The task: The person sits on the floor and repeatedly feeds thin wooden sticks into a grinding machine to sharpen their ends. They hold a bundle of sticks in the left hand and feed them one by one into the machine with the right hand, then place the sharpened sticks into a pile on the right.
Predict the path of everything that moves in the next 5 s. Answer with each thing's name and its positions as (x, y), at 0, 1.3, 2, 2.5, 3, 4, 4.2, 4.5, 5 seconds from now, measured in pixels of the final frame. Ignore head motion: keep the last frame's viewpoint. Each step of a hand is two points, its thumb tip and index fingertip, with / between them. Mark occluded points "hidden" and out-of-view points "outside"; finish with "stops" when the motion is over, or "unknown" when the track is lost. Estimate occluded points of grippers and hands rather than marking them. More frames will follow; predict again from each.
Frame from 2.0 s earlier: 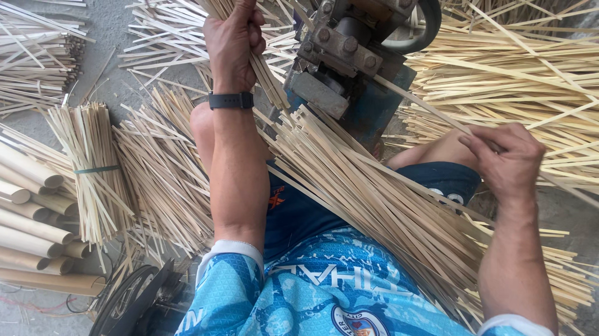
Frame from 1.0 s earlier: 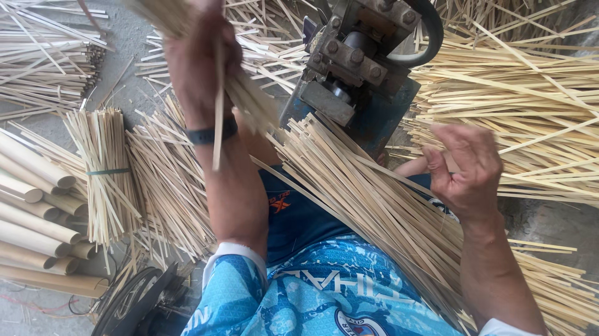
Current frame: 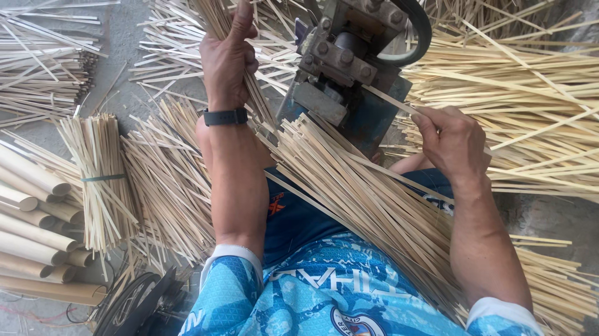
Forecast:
large bundle of wooden sticks: (374, 207) (403, 206) (371, 197) (409, 188) (381, 173) (383, 198) (388, 196) stops
left hand: (242, 9)/(247, 22) (353, 202)/(383, 179) (354, 193)/(348, 186) (351, 126)/(372, 108) unknown
right hand: (416, 117)/(420, 114) (457, 104)/(466, 70) (372, 205)/(362, 187) (382, 184)/(410, 105) (335, 163)/(357, 120) (382, 168)/(392, 148) (389, 166)/(392, 154) (410, 161)/(409, 158) (402, 131)/(405, 123)

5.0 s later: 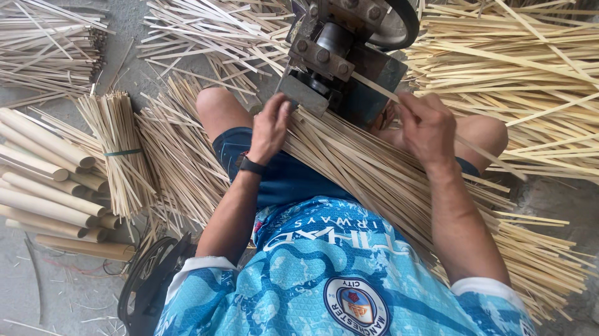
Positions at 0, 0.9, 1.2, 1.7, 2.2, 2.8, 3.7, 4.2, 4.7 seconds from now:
small bunch of wooden sticks: hidden hidden hidden hidden (219, 5) (224, 8) (226, 33) (232, 22) (244, 10)
thin wooden stick: (435, 124) (481, 143) (457, 132) (281, 33) hidden hidden hidden hidden hidden
thin wooden stick: hidden hidden hidden hidden (471, 138) (365, 72) hidden hidden hidden
thin wooden stick: hidden hidden hidden hidden hidden hidden (464, 134) (378, 83) (277, 14)
left hand: (287, 104)/(282, 94) (246, 31)/(246, 23) (253, 29)/(251, 20) (264, 13)/(270, 16) (217, 4)/outside (243, 3)/(249, 5) (226, 16)/(240, 12) (252, 10)/(256, 8) (267, 2)/outside
right hand: (399, 107)/(402, 98) (455, 136)/(460, 133) (411, 115)/(420, 106) (387, 141)/(387, 133) (432, 120)/(441, 120) (395, 129)/(400, 119) (452, 126)/(455, 125) (407, 106)/(411, 98) (396, 147)/(399, 140)

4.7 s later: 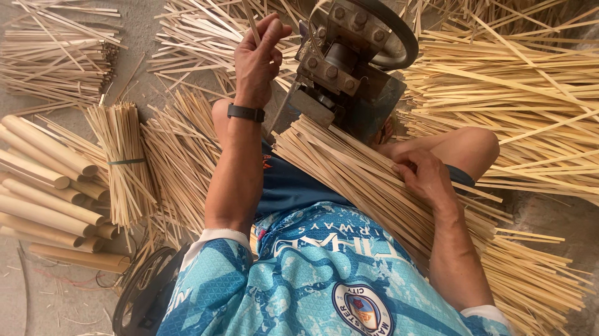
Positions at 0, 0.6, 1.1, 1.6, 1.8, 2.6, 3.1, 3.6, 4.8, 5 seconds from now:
small bunch of wooden sticks: (255, 33) (256, 34) (238, 58) (237, 61) (245, 62) (240, 62) (246, 61) (245, 61) (247, 59) (250, 57)
thin wooden stick: hidden hidden (461, 163) (467, 165) (453, 150) hidden hidden hidden hidden hidden
thin wooden stick: hidden hidden hidden hidden hidden (446, 158) (409, 123) hidden hidden hidden
thin wooden stick: hidden hidden hidden hidden hidden hidden hidden (477, 158) (468, 154) (432, 135)
left hand: (277, 27)/(278, 16) (275, 24)/(277, 27) (256, 47)/(257, 48) (256, 52)/(257, 51) (263, 52)/(264, 52) (259, 53)/(261, 53) (263, 53)/(265, 52) (264, 52)/(266, 51) stops
right hand: (396, 164)/(399, 158) (433, 175)/(432, 171) (456, 162)/(461, 158) (453, 155)/(456, 156) (423, 132)/(427, 130) (438, 155)/(440, 152) (402, 129)/(406, 118) (448, 152)/(453, 148) (445, 137)/(451, 138) (410, 123)/(413, 120)

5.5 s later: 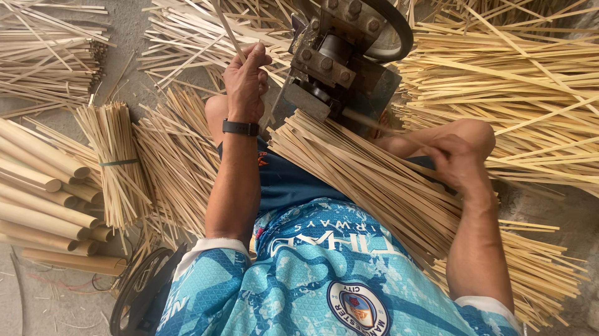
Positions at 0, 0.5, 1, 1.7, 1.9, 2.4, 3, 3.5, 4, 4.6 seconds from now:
small bunch of wooden sticks: (239, 51) (244, 47) (244, 34) (227, 39) (227, 44) (236, 44) (247, 43) (248, 35) (238, 32) (220, 41)
thin wooden stick: (445, 152) (401, 111) (274, 34) hidden hidden hidden hidden hidden hidden hidden
thin wooden stick: hidden hidden hidden (465, 147) (461, 150) (463, 151) (413, 123) (383, 100) hidden hidden
thin wooden stick: hidden hidden hidden hidden hidden hidden hidden hidden (416, 157) (399, 110)
left hand: (258, 46)/(260, 46) (264, 37)/(266, 34) (255, 20)/(266, 26) (236, 26)/(249, 30) (238, 29)/(248, 38) (252, 33)/(257, 39) (265, 33)/(268, 38) (262, 21)/(262, 22) (255, 21)/(250, 21) (239, 23)/(243, 26)
right hand: (424, 153)/(425, 148) (400, 114)/(404, 103) (393, 155)/(395, 150) (444, 138)/(449, 133) (451, 142)/(455, 139) (439, 138)/(443, 135) (415, 127)/(415, 120) (421, 139)/(426, 128) (413, 157)/(414, 151) (407, 124)/(411, 111)

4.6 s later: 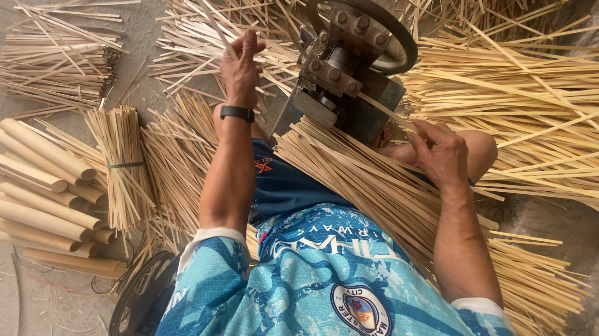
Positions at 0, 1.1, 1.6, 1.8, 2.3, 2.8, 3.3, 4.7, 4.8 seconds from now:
small bunch of wooden sticks: (230, 51) (223, 61) (251, 61) (257, 58) (256, 47) (207, 61) (224, 63) (249, 45) (248, 50)
thin wooden stick: hidden (484, 177) (433, 145) (430, 139) (289, 45) hidden hidden hidden hidden
thin wooden stick: hidden hidden hidden hidden hidden (412, 177) (472, 166) hidden hidden
left hand: (250, 35)/(253, 38) (238, 48)/(244, 56) (270, 49)/(273, 50) (280, 45)/(281, 46) (270, 34)/(279, 38) (211, 47)/(222, 47) (236, 52)/(242, 58) (272, 46)/(259, 57) (267, 56)/(260, 63)
right hand: (410, 136)/(414, 122) (488, 179)/(494, 179) (429, 138)/(431, 140) (420, 143)/(421, 141) (396, 172)/(398, 166) (405, 176)/(405, 171) (468, 163)/(472, 161) (428, 178)/(428, 174) (426, 177)/(428, 173)

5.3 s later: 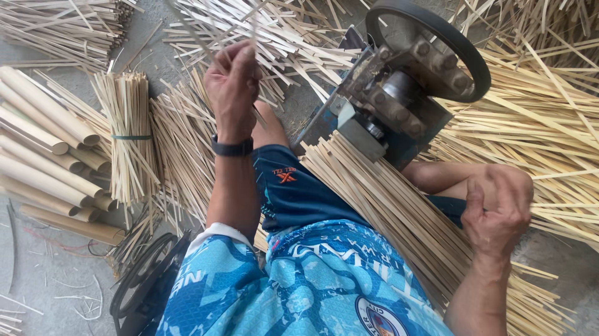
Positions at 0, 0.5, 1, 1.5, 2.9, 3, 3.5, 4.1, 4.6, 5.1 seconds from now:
small bunch of wooden sticks: (229, 58) (346, 76) (293, 55) (299, 38) (290, 60) (289, 59) (284, 57) (294, 45) (281, 29) (254, 29)
thin wooden stick: hidden (493, 180) (423, 139) (336, 52) hidden hidden hidden hidden hidden hidden
thin wooden stick: hidden hidden hidden hidden hidden hidden (494, 202) (420, 133) hidden hidden
thin wooden stick: hidden hidden hidden hidden hidden hidden hidden hidden (439, 203) (485, 200)
left hand: (252, 49)/(256, 50) (361, 94)/(369, 91) (327, 51)/(322, 42) (324, 27)/(332, 33) (305, 44)/(310, 49) (304, 46)/(309, 49) (304, 49)/(308, 53) (324, 37)/(331, 33) (295, 12)/(303, 12) (260, 12)/(276, 13)
right hand: (471, 181)/(485, 171) (475, 176)/(483, 173) (430, 150)/(436, 143) (422, 192)/(423, 185) (420, 199)/(423, 192) (416, 204)/(421, 195) (484, 205)/(491, 201) (443, 179)/(449, 168) (436, 200)/(437, 193) (467, 188)/(475, 185)

